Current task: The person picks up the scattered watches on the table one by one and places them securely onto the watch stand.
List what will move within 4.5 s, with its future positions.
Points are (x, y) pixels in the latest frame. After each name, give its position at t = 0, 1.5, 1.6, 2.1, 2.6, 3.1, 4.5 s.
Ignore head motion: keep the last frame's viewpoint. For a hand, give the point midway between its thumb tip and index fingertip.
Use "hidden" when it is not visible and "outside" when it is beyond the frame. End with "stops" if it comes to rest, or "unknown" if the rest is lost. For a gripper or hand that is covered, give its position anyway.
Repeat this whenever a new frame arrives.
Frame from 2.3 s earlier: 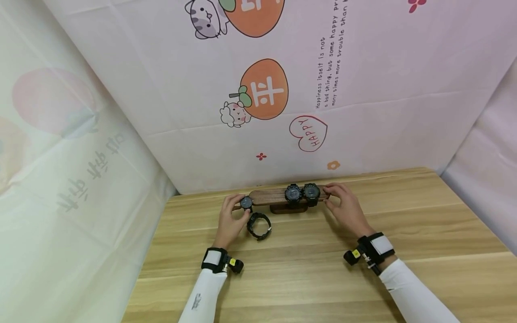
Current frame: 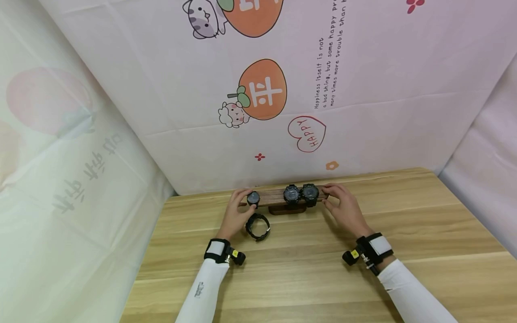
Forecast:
small black watch with smooth round face: (254, 198) (264, 197) (265, 197) (269, 197) (273, 197) stops
left hand: (259, 197) (269, 197) (270, 197) (275, 197) (278, 196) stops

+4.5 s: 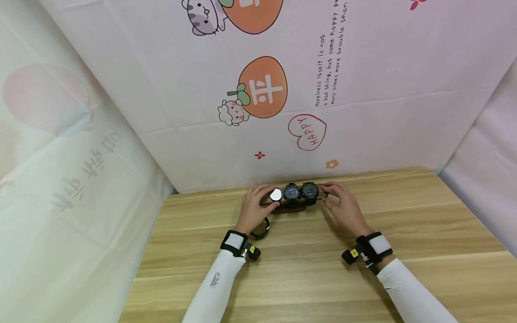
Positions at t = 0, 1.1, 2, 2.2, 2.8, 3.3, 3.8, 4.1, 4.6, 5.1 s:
chunky black digital sports watch: (260, 227) (260, 227) (260, 227) (259, 225) (258, 225) (270, 229) (282, 237) (288, 239) stops
left hand: (282, 195) (270, 197) (259, 208) (258, 209) (260, 215) (270, 218) (282, 222) (288, 224) (289, 226) (287, 231)
right hand: (327, 194) (329, 196) (317, 212) (313, 214) (307, 218) (305, 222) (303, 226) (301, 231) stops

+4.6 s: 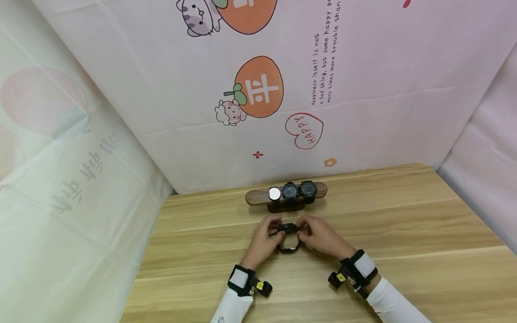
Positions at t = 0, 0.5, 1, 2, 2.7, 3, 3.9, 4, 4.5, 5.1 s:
chunky black digital sports watch: (288, 237) (288, 237) (288, 235) (288, 225) stops
right hand: (302, 231) (303, 231) (303, 230) (299, 222) stops

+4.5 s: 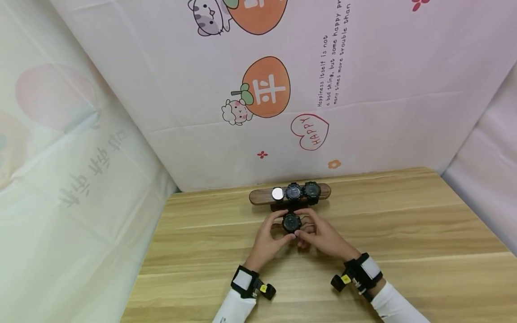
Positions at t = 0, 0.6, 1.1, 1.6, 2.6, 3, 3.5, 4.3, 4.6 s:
chunky black digital sports watch: (291, 223) (289, 223) (289, 224) (287, 223) (272, 218) (267, 215) (264, 215) (258, 213) (256, 213)
left hand: (295, 223) (295, 224) (296, 225) (293, 224) (279, 218) (274, 216) (270, 214) (265, 213) (263, 213)
right hand: (301, 222) (301, 224) (301, 225) (300, 225) (325, 205) (332, 197) stops

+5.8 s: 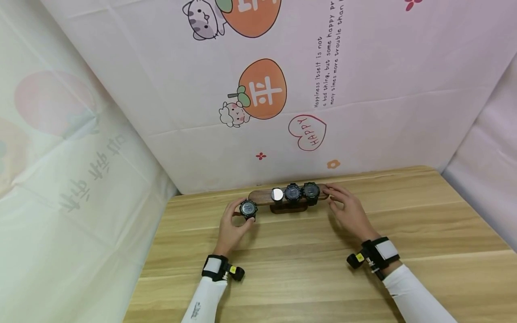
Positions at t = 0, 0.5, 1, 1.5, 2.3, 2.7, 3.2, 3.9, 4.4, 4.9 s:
chunky black digital sports watch: (248, 209) (247, 207) (247, 204) (248, 202) (249, 200) (251, 199) (254, 198) (258, 197) stops
left hand: (255, 208) (254, 206) (253, 203) (254, 201) (255, 199) (258, 198) (260, 197) (264, 197) stops

